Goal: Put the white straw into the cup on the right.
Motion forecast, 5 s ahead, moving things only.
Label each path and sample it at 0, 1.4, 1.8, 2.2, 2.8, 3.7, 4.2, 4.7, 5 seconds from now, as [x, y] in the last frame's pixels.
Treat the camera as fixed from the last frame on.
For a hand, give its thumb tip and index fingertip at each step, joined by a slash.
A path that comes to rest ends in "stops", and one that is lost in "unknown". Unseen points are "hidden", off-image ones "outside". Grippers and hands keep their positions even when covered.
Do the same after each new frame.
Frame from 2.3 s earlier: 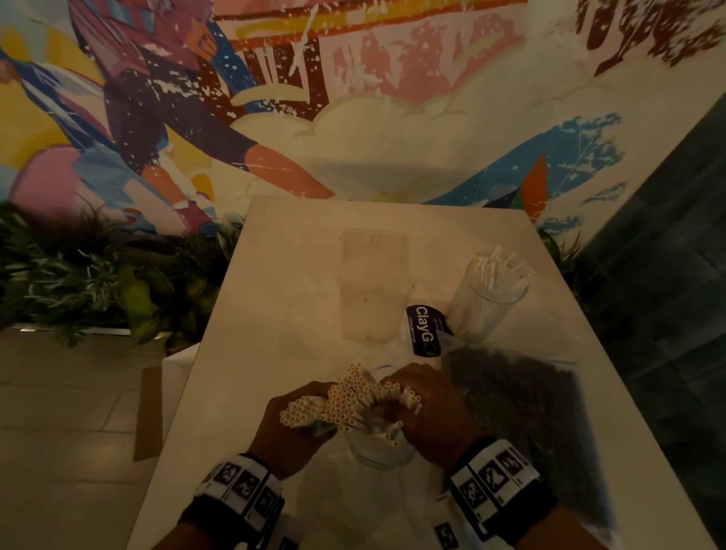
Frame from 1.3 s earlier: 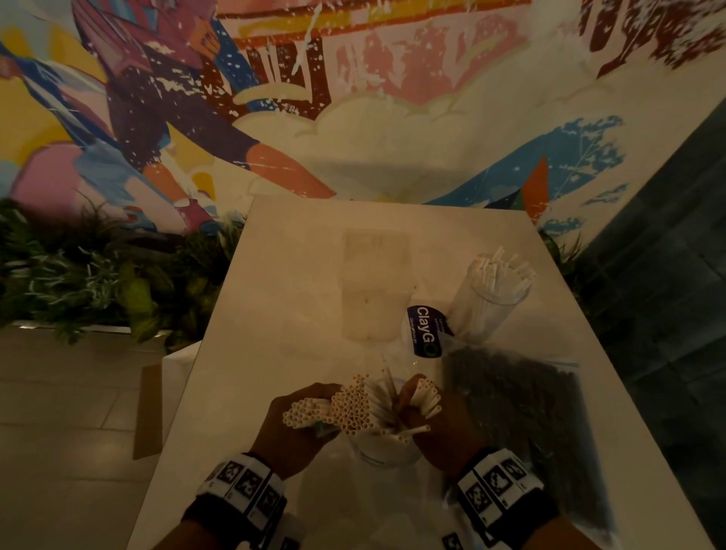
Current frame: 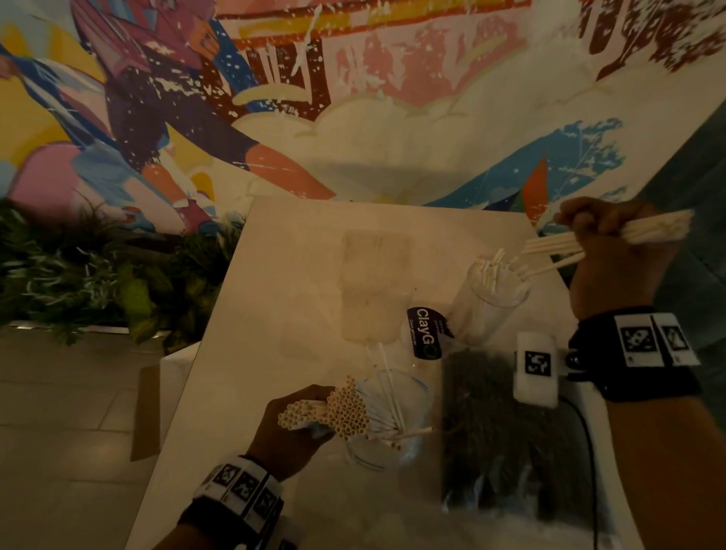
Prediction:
bunch of white straws: [607, 238] [503, 274] hidden hidden hidden hidden hidden hidden hidden
bunch of white straws: hidden hidden hidden hidden hidden [396, 405] [414, 381] [427, 391] [426, 398]
left hand: [344, 420]/[350, 394] [345, 426]/[350, 397] [341, 423]/[347, 395] [340, 422]/[347, 396] [345, 416]/[349, 393] [346, 424]/[343, 376] [347, 424]/[347, 390] stops
right hand: [573, 217]/[606, 221] [528, 231]/[562, 210] [491, 252]/[522, 223] [473, 265]/[493, 234] [400, 462]/[394, 337] [367, 415]/[366, 402] [390, 377]/[384, 372] [395, 390]/[405, 398] [391, 403]/[404, 412]

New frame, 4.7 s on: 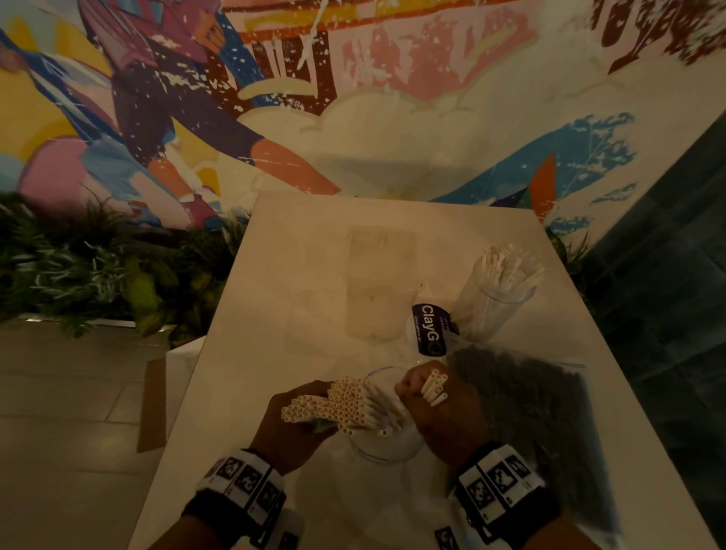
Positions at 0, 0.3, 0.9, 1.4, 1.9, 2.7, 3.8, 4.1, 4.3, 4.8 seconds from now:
bunch of white straws: [432, 388] [430, 394] [432, 369] [599, 225] [545, 257] [525, 268] hidden hidden hidden hidden
right hand: [400, 387]/[409, 395] [396, 400]/[409, 408] [400, 369]/[417, 379] [599, 178]/[605, 186] [542, 227]/[551, 227] [514, 241]/[535, 251] [404, 413]/[389, 321] [387, 433]/[367, 336] [380, 444]/[365, 357] [368, 407]/[362, 382]

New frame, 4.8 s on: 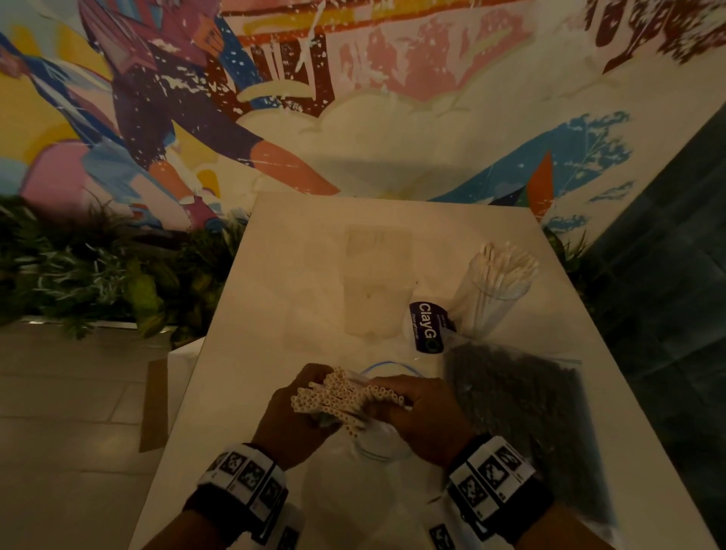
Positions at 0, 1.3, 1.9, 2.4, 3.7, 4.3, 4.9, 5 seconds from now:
plastic bag of white straws: [341, 400] [376, 398] [381, 402] [416, 382] [409, 385] [413, 381] [409, 381] [403, 378]
bunch of white straws: [387, 396] [429, 384] [435, 382] [520, 331] [521, 255] hidden hidden hidden
left hand: [349, 417]/[340, 376] [373, 414]/[374, 388] [374, 415]/[374, 395] [397, 385]/[392, 374] [388, 387]/[381, 379] [391, 388]/[393, 370] [393, 388]/[394, 368] [394, 391]/[387, 361]
right hand: [365, 400]/[359, 376] [410, 383]/[412, 387] [404, 385]/[424, 396] [479, 340]/[515, 337] [513, 226]/[515, 246] [497, 232]/[504, 220] [446, 417]/[426, 338] [423, 412]/[412, 334]

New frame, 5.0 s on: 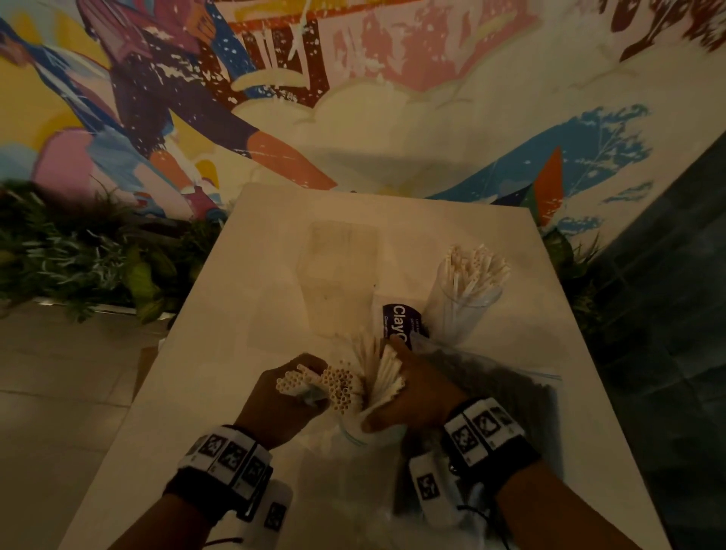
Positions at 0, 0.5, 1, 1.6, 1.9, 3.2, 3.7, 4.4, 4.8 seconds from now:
plastic bag of white straws: [346, 388] [342, 388] [335, 388] [334, 392] [333, 394] stops
bunch of white straws: hidden [383, 380] [386, 387] [395, 386] [395, 394] [572, 246] [530, 231] [512, 242] [508, 250]
left hand: [332, 401]/[331, 368] [334, 405]/[337, 375] [327, 406]/[335, 381] [326, 408]/[332, 385] [323, 411]/[331, 385] [322, 410]/[329, 386] [319, 409]/[327, 391] stops
right hand: [360, 426]/[366, 340] [349, 407]/[364, 350] [365, 390]/[369, 382] [376, 386]/[372, 379] [374, 391]/[380, 394] [542, 224]/[605, 211] [510, 204]/[542, 204] [496, 213]/[521, 218] [486, 231]/[505, 236]

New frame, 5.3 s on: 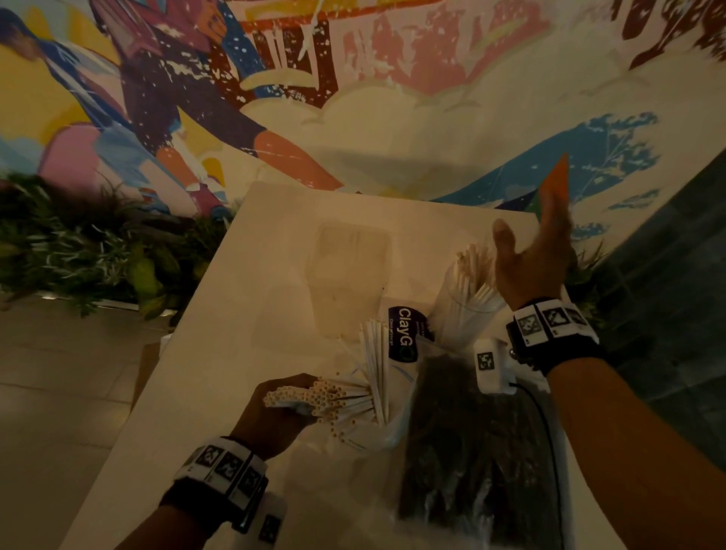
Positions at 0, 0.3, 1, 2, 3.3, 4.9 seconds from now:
bunch of white straws: hidden hidden hidden hidden [414, 379] [526, 246]
right hand: [500, 220]/[536, 187] [491, 218]/[515, 200] [451, 250]/[479, 241] [468, 252]/[474, 258] [398, 395]/[401, 393] [505, 246]/[535, 234]

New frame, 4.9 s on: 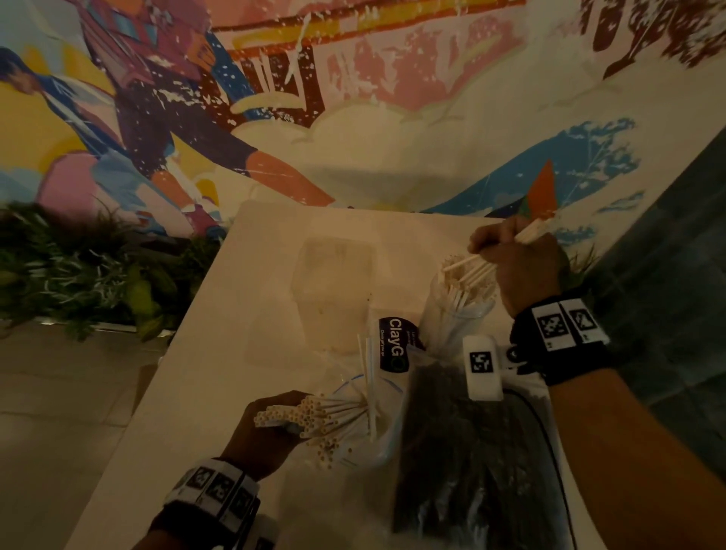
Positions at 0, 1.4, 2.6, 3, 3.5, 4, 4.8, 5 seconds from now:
bunch of white straws: hidden hidden [366, 408] [384, 387] [392, 380] [399, 375] [538, 232] [538, 211]
left hand: [308, 429]/[318, 405] [309, 418]/[325, 403] [315, 414]/[331, 399] [319, 420]/[328, 404] [318, 420]/[330, 401] [321, 423]/[329, 404] [322, 417]/[330, 402] [318, 416]/[327, 402]
right hand: [480, 254]/[507, 241] [413, 272]/[420, 256] [342, 422]/[331, 399] [361, 386]/[369, 381] [371, 374]/[373, 378] [376, 376]/[390, 380] [562, 133]/[528, 201] [556, 132]/[527, 187]

